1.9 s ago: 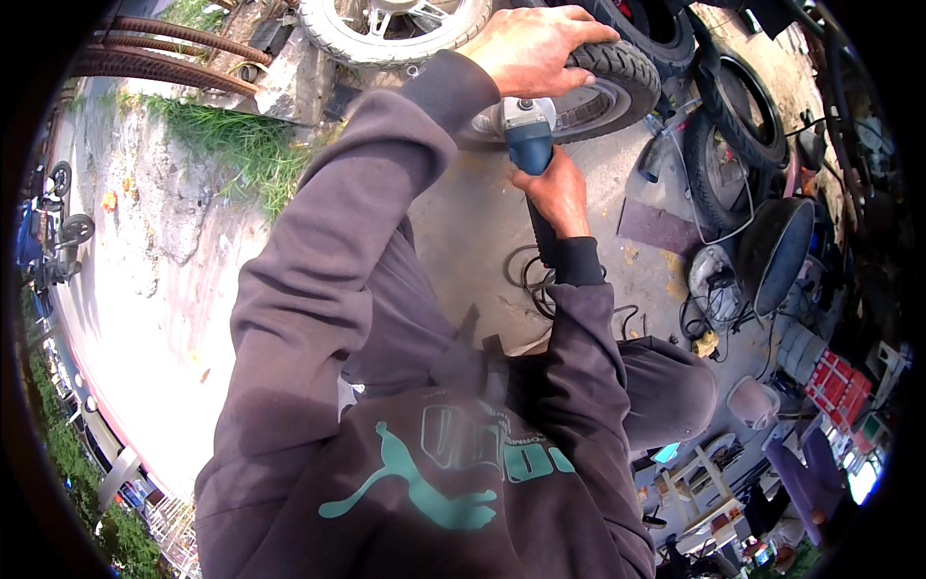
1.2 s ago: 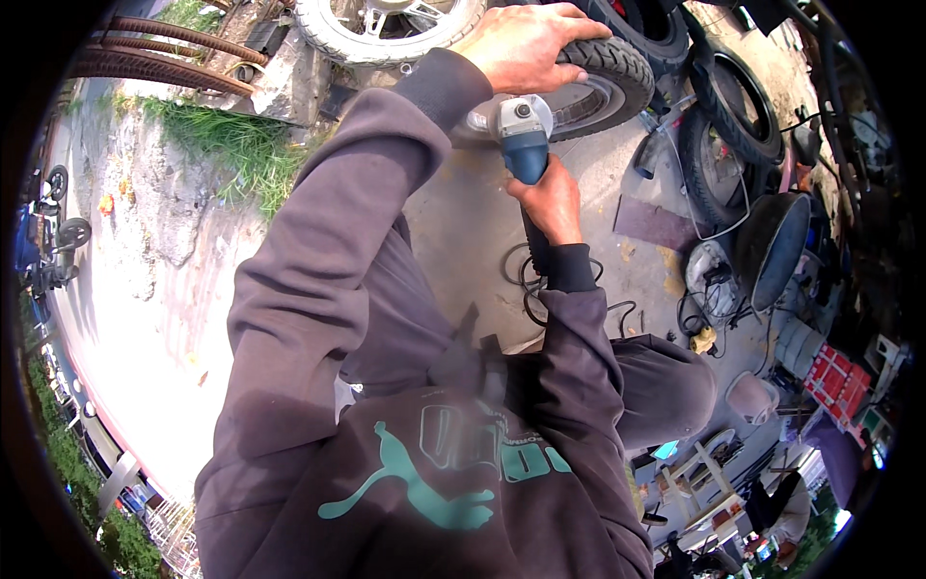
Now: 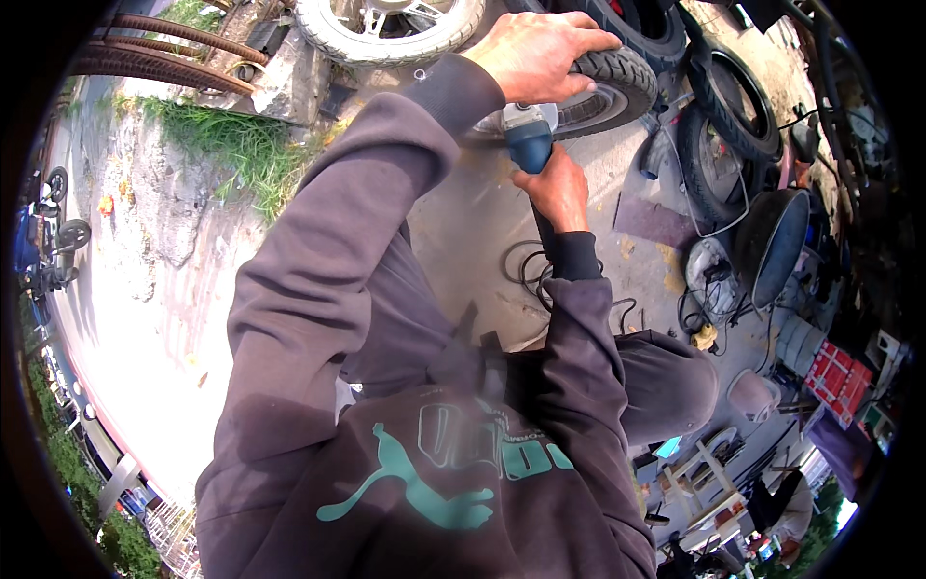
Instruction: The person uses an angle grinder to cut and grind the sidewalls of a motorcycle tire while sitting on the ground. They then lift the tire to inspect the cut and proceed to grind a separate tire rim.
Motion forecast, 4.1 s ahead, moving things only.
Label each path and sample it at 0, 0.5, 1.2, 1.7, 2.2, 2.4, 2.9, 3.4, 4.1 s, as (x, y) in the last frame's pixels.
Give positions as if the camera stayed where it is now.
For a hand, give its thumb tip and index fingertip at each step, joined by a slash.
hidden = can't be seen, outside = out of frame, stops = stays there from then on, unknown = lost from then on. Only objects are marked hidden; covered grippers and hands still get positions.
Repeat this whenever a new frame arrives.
black tire on silver hollow rim: (564, 96) (565, 95) (561, 95) (513, 96) (520, 98) (523, 97) (515, 93) stops
blue angle grinder: (532, 156) (524, 156) (570, 221) (506, 174) (500, 164) (509, 163) (506, 165) (498, 169) (497, 168)
left hand: (587, 79)/(617, 41) (588, 78)/(612, 42) (539, 94)/(585, 30) (519, 82)/(549, 23) (542, 80)/(572, 31) (545, 80)/(574, 31) (536, 77)/(558, 24) stops
right hand: (516, 175)/(545, 155) (510, 171)/(534, 152) (549, 231)/(573, 219) (491, 190)/(509, 171) (487, 183)/(509, 160) (499, 182)/(522, 159) (489, 178)/(505, 159) (485, 185)/(503, 163) (484, 182)/(498, 162)

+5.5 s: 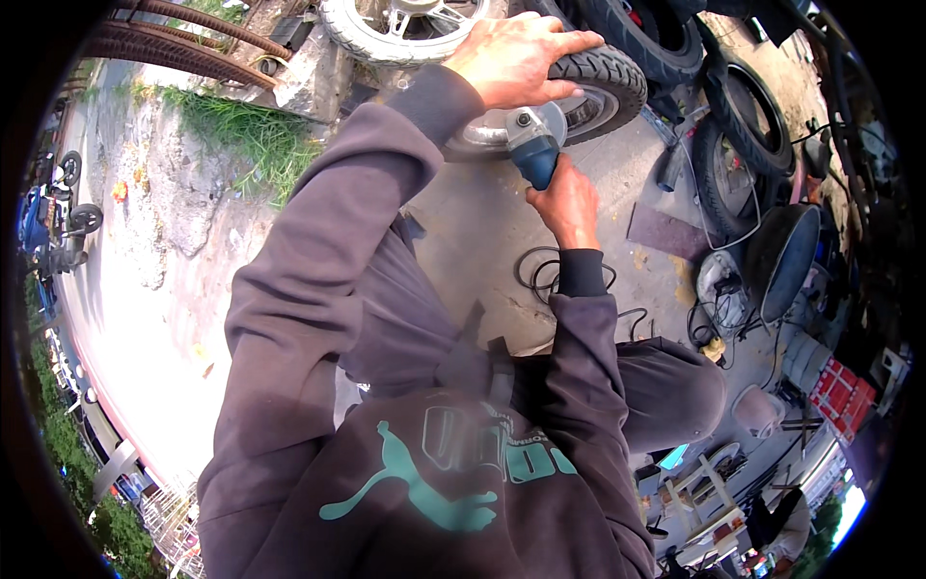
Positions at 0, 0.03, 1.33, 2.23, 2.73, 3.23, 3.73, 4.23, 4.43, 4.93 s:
black tire on silver hollow rim: (550, 101) (551, 102) (534, 105) (540, 100) (540, 100) (539, 100) (494, 83) (494, 84) (509, 88) (524, 89)
blue angle grinder: (537, 169) (537, 170) (513, 170) (529, 166) (522, 169) (517, 167) (624, 210) (635, 226) (628, 226) (603, 215)
left hand: (572, 86)/(598, 38) (574, 87)/(599, 38) (521, 84)/(571, 34) (520, 75)/(578, 33) (530, 80)/(585, 32) (530, 79)/(581, 30) (467, 42)/outside (487, 37)/outside (529, 35)/outside (547, 33)/outside
right hand: (532, 192)/(556, 169) (533, 195)/(557, 171) (498, 187)/(518, 165) (520, 187)/(545, 164) (505, 184)/(526, 162) (510, 187)/(533, 163) (616, 202)/(616, 196) (670, 213)/(639, 205) (667, 213)/(633, 199) (627, 199)/(604, 188)

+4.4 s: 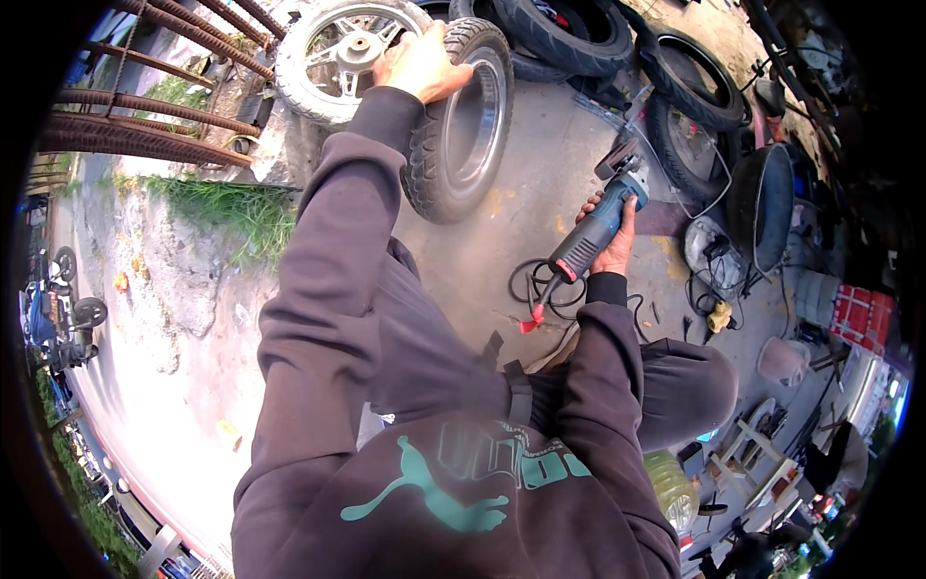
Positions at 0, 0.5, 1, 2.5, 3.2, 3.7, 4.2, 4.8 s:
black tire on silver hollow rim: (459, 122) (471, 119) (481, 118) (481, 128) (313, 51) (678, 243) (779, 522) (772, 519)
blue angle grinder: (602, 220) (576, 217) (567, 195) (560, 186) (560, 186) (560, 186) hidden hidden
left hand: (464, 69)/(435, 23) (478, 62)/(449, 16) (458, 92)/(458, 30) (425, 103)/(450, 34) (164, 31)/outside (553, 27)/outside (823, 508)/(843, 468) (796, 513)/(812, 480)
right hand: (634, 198)/(599, 193) (595, 195)/(571, 191) (584, 176)/(567, 174) (576, 551)/(565, 538) outside outside outside outside

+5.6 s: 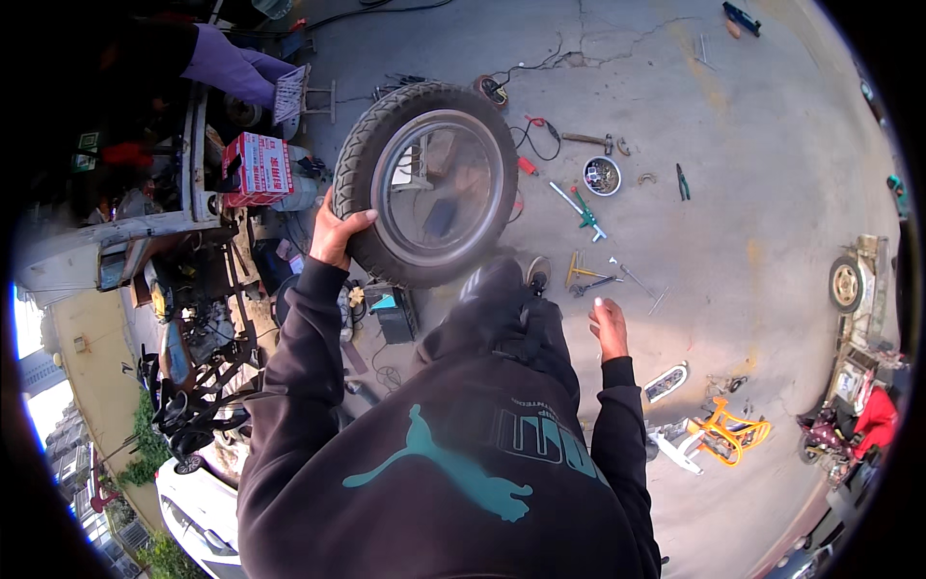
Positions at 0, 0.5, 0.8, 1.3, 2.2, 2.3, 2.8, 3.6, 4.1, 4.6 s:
black tire on silver hollow rim: (430, 184) (520, 49) outside outside hidden hidden outside outside hidden outside
left hand: (370, 215)/(363, 180) (421, 121)/(425, 96) (454, 48)/(451, 29) outside unknown
right hand: (597, 304)/(602, 303) (689, 51)/(647, 47) outside outside unknown

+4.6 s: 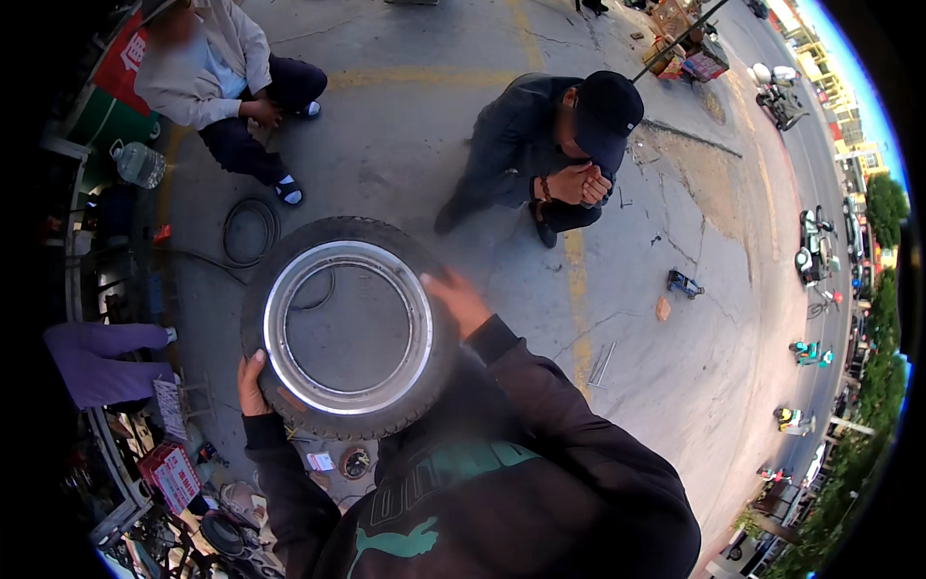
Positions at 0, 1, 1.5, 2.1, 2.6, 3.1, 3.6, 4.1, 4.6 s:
black tire on silver hollow rim: (349, 329) (401, 480) (411, 448) (321, 416) (338, 394) stops
copper-wound motor stator with axle: (354, 462) (354, 462) (354, 462) (354, 462) (360, 456) (364, 456) (375, 460) (369, 517) outside
left hand: (258, 350)/(262, 330) (372, 517)/(380, 506) (399, 466)/(406, 456) (353, 444)/(356, 445) (379, 461)/(387, 466) (371, 451)/(375, 453) (384, 458)/(393, 457) (393, 525)/(381, 520) outside
right hand: (427, 271)/(431, 264) (392, 423)/(411, 420) (405, 422)/(421, 413) (326, 394)/(333, 381) (358, 372)/(359, 362) (387, 395)/(396, 381) (438, 397)/(447, 387) (404, 404)/(407, 389) (542, 403)/(542, 399)

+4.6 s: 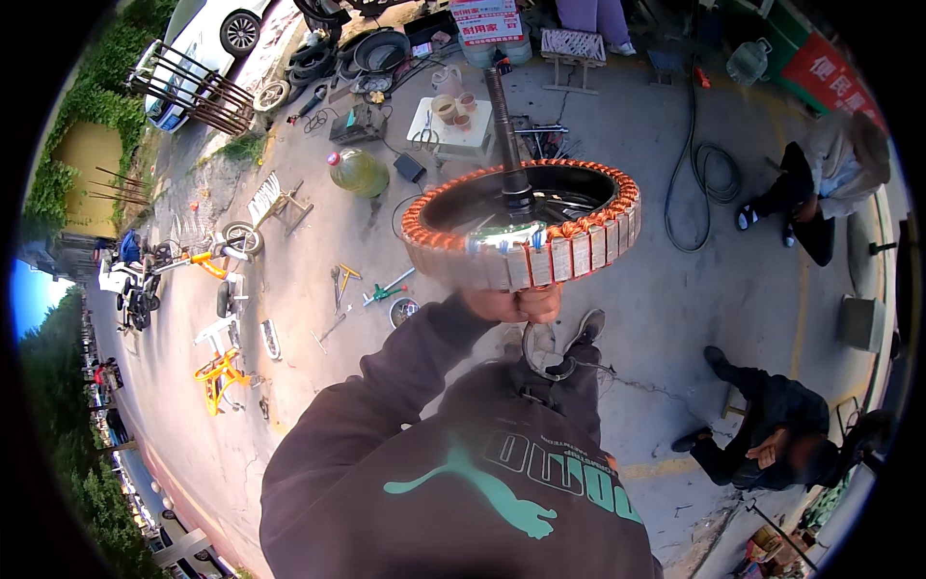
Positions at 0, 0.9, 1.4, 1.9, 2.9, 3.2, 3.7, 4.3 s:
copper-wound motor stator with axle: (521, 224) (350, 297) (349, 402) (368, 401) (255, 275) (234, 248) (211, 194) (219, 120)
left hand: (517, 239)/(521, 282) (394, 320)/(384, 325) (362, 421)/(358, 422) (387, 404)/(392, 414) (262, 282)/(265, 295) (239, 256)/(240, 267) (218, 199)/(220, 208) (214, 127)/(211, 132)
right hand: (588, 444)/(587, 443) (629, 421)/(628, 420) (611, 315)/(610, 315) (525, 292)/(530, 295) (329, 150)/(334, 151) (328, 145)/(333, 148) (314, 133)/(319, 134) (272, 101)/(278, 105)

